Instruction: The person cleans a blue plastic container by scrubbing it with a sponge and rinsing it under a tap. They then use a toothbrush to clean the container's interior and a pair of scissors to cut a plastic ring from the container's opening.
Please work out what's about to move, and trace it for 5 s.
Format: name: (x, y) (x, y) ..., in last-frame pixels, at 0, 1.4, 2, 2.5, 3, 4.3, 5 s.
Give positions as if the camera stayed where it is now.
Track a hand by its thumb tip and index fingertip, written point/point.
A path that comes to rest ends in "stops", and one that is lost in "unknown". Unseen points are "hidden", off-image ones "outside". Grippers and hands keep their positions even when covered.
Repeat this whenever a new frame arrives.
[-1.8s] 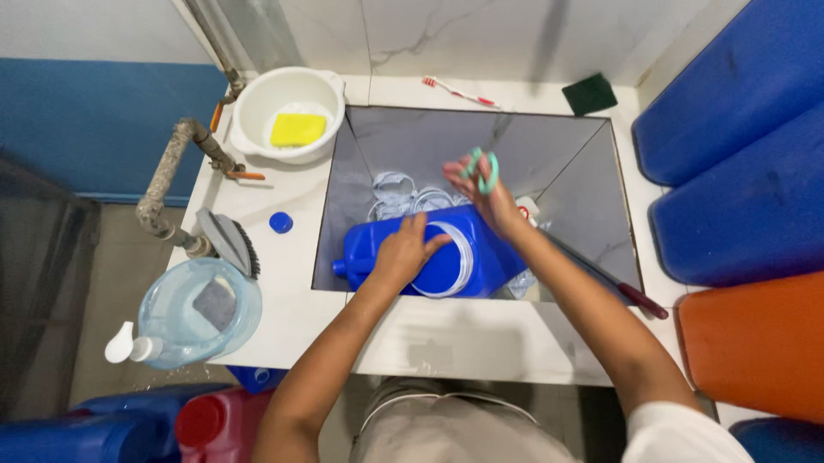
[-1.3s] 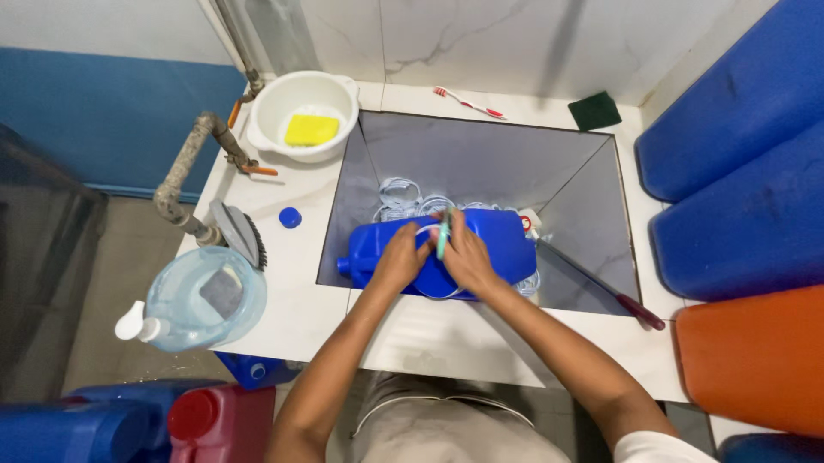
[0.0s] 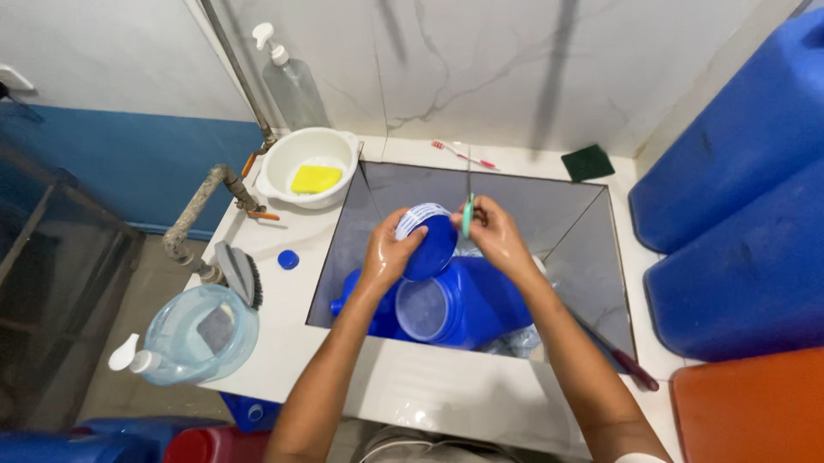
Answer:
large blue screw lid: (427, 244) (367, 217) (364, 244) (374, 212) (406, 209) (279, 243) (279, 243)
green-handled scissors: (467, 210) (508, 158) stops
yellow and green sponge: (315, 179) (315, 179) (299, 178) (330, 159) (353, 199) (448, 214) (433, 249)
left hand: (428, 231)/(422, 215) (353, 214)/(350, 206) (352, 229)/(367, 224) (343, 210)/(369, 203) (367, 199)/(390, 200) (413, 290)/(415, 288) (412, 277)/(410, 271)
right hand: (448, 220)/(455, 215) (514, 164)/(520, 158) (323, 199)/(302, 186) (340, 175)/(333, 161) (376, 196)/(385, 199) (465, 201)/(454, 202) (448, 243)/(445, 237)

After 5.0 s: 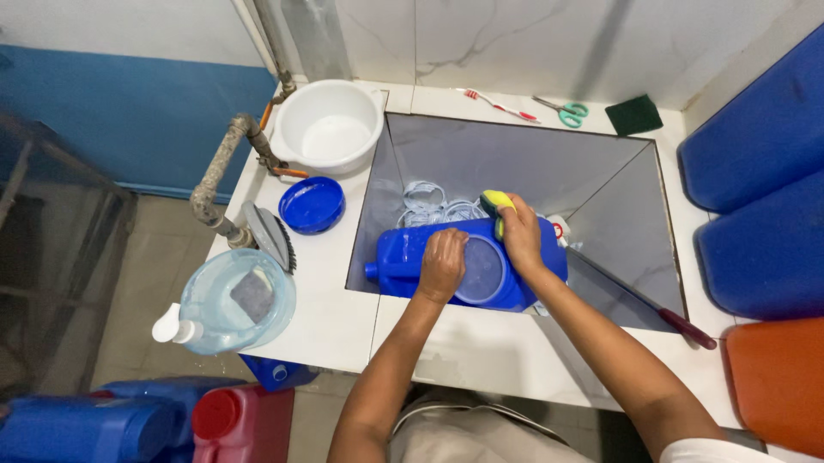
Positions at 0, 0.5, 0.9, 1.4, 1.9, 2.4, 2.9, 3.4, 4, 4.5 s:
blue plastic jerrycan: (466, 264) (471, 259) (483, 245) (486, 219) (445, 225) (439, 235) (439, 235) (459, 224) (470, 226) (463, 226)
yellow and green sponge: (497, 210) (462, 227) (510, 169) (498, 172) (465, 229) (446, 231) (444, 207) (472, 153) (501, 135) (526, 119)
translucent inner lid: (475, 270) (330, 208) (308, 201) stops
left hand: (463, 238)/(462, 233) (301, 207)/(295, 207) (469, 242)/(449, 226) (481, 188)/(459, 185) (398, 194)/(383, 202) (393, 205)/(382, 220) (395, 205)/(383, 219) (426, 193)/(414, 205) (458, 171)/(448, 147) (461, 172)/(446, 158)
right hand: (503, 202)/(497, 195) (474, 241)/(454, 228) (511, 186)/(500, 175) (492, 203)/(488, 195) (450, 254)/(446, 238) (443, 254)/(439, 243) (434, 245)/(443, 221) (458, 197)/(472, 177) (533, 203)/(518, 201) (501, 140)/(500, 143)

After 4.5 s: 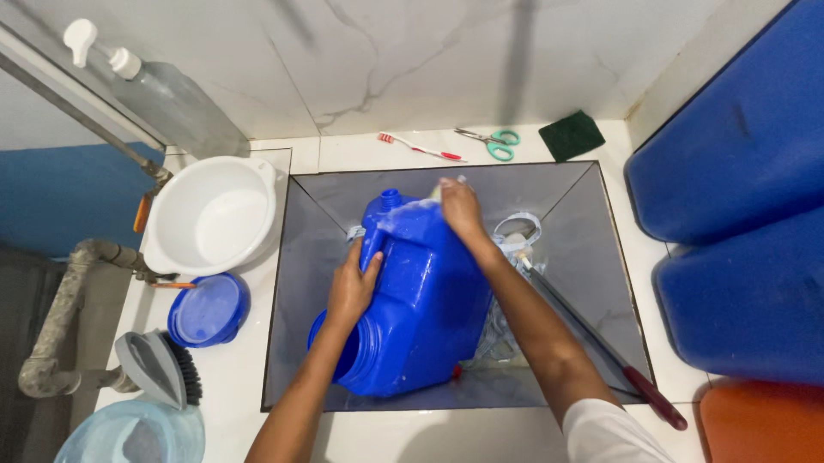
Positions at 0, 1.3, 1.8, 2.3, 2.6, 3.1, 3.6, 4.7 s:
blue plastic jerrycan: (409, 293) (408, 289) (420, 282) (444, 301) (439, 297) (420, 296) (416, 304) (409, 288)
yellow and green sponge: (439, 193) (482, 253) (402, 267) (492, 254) (488, 204) hidden hidden (411, 233)
left hand: (380, 256)/(364, 237) (344, 246)/(336, 243) (395, 221)/(369, 199) (418, 264)/(400, 248) (432, 282)/(402, 283) (325, 226)/(320, 236) (163, 183)/(165, 195) (383, 284)/(367, 262)
right hand: (431, 195)/(432, 197) (468, 249)/(470, 246) (402, 290)/(392, 257) (488, 266)/(478, 242) (491, 202)/(495, 208) (392, 240)/(417, 241) (398, 246)/(421, 249) (367, 244)/(405, 232)

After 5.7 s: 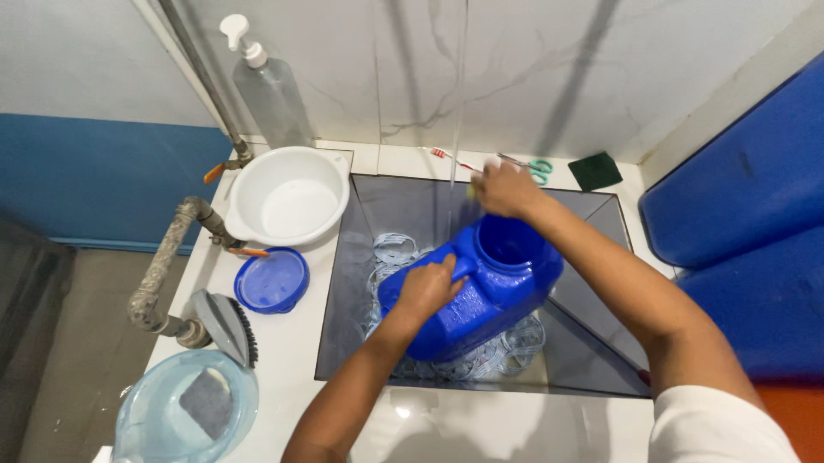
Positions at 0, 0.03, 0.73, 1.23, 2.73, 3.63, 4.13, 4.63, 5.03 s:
blue plastic jerrycan: (470, 289) (472, 290) (452, 278) (439, 296) (469, 258) (454, 273) (432, 283) (461, 289) (450, 290)
yellow and green sponge: (474, 190) (474, 214) (448, 231) (415, 230) (266, 196) stops
left hand: (464, 276)/(447, 264) (467, 276)/(448, 264) (429, 247)/(411, 261) (397, 264)/(384, 277) (473, 213)/(456, 213) (437, 245)/(415, 239) (396, 270)/(382, 276) (419, 282)/(423, 265) (401, 264)/(419, 249)
right hand: (473, 205)/(479, 204) (471, 211)/(475, 206) (453, 234)/(451, 225) (422, 215)/(418, 208) (439, 171)/(435, 181) (437, 168)/(433, 177) (432, 172)/(431, 180) (438, 166)/(431, 170) (526, 299)/(524, 295)

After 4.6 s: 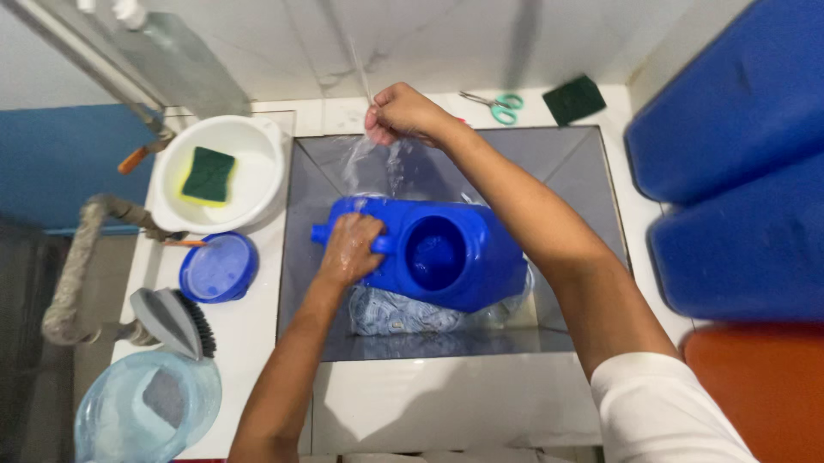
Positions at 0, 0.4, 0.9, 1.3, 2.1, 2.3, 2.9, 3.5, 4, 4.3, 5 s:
blue plastic jerrycan: (425, 252) (424, 251) (424, 274) (425, 277) (356, 253) (309, 262) (317, 273) (332, 271) (386, 248) (424, 254) (431, 219)
left hand: (379, 250)/(381, 231) (360, 232)/(377, 214) (373, 266)/(370, 255) (362, 278)/(360, 271) (267, 274)/(250, 257) (164, 316)/(150, 319) (194, 370)/(182, 367) (207, 372)/(203, 368) (339, 259)/(335, 258) (390, 231)/(380, 236) (418, 181)/(413, 157)
right hand: (381, 119)/(375, 124) (512, 248)/(512, 244) (501, 253)/(506, 251) (500, 241)/(505, 234) (464, 209)/(447, 182) (407, 166)/(394, 150) (377, 146)/(373, 131) (370, 119)/(384, 116) (368, 76)/(363, 89) (380, 110)/(381, 121) (385, 117)/(382, 125)

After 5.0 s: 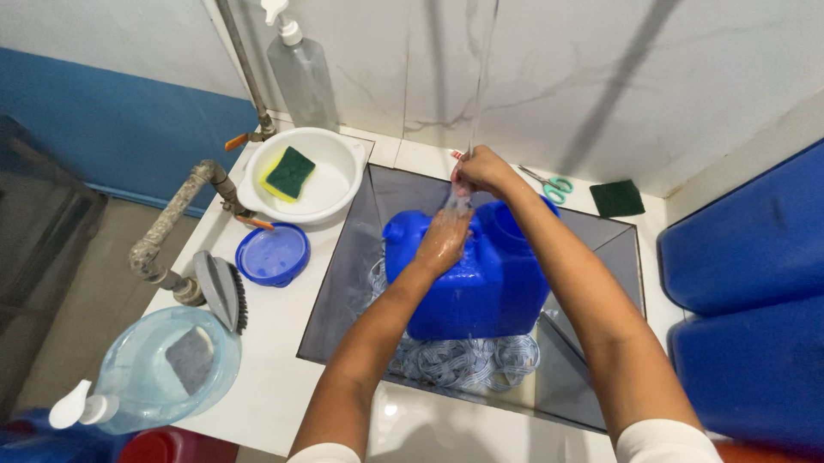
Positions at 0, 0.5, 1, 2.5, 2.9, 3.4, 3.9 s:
blue plastic jerrycan: (472, 270) (456, 282) (458, 291) (382, 233) (418, 220) (555, 261) (602, 254)
orange valve handle: (257, 224) (257, 224) (257, 224) (257, 224) (257, 224) (248, 218) (232, 188)
left hand: (470, 234)/(472, 212) (457, 248)/(435, 246) (391, 265)/(399, 261) (236, 336)/(281, 329) (251, 313)/(295, 302) (252, 187)/(228, 186) (230, 187)/(230, 182)
right hand: (459, 173)/(455, 179) (460, 169)/(456, 176) (447, 250)/(446, 209) (458, 65)/(469, 41) (475, 119)/(476, 94) (507, 247)/(503, 230) (506, 277)/(501, 261)

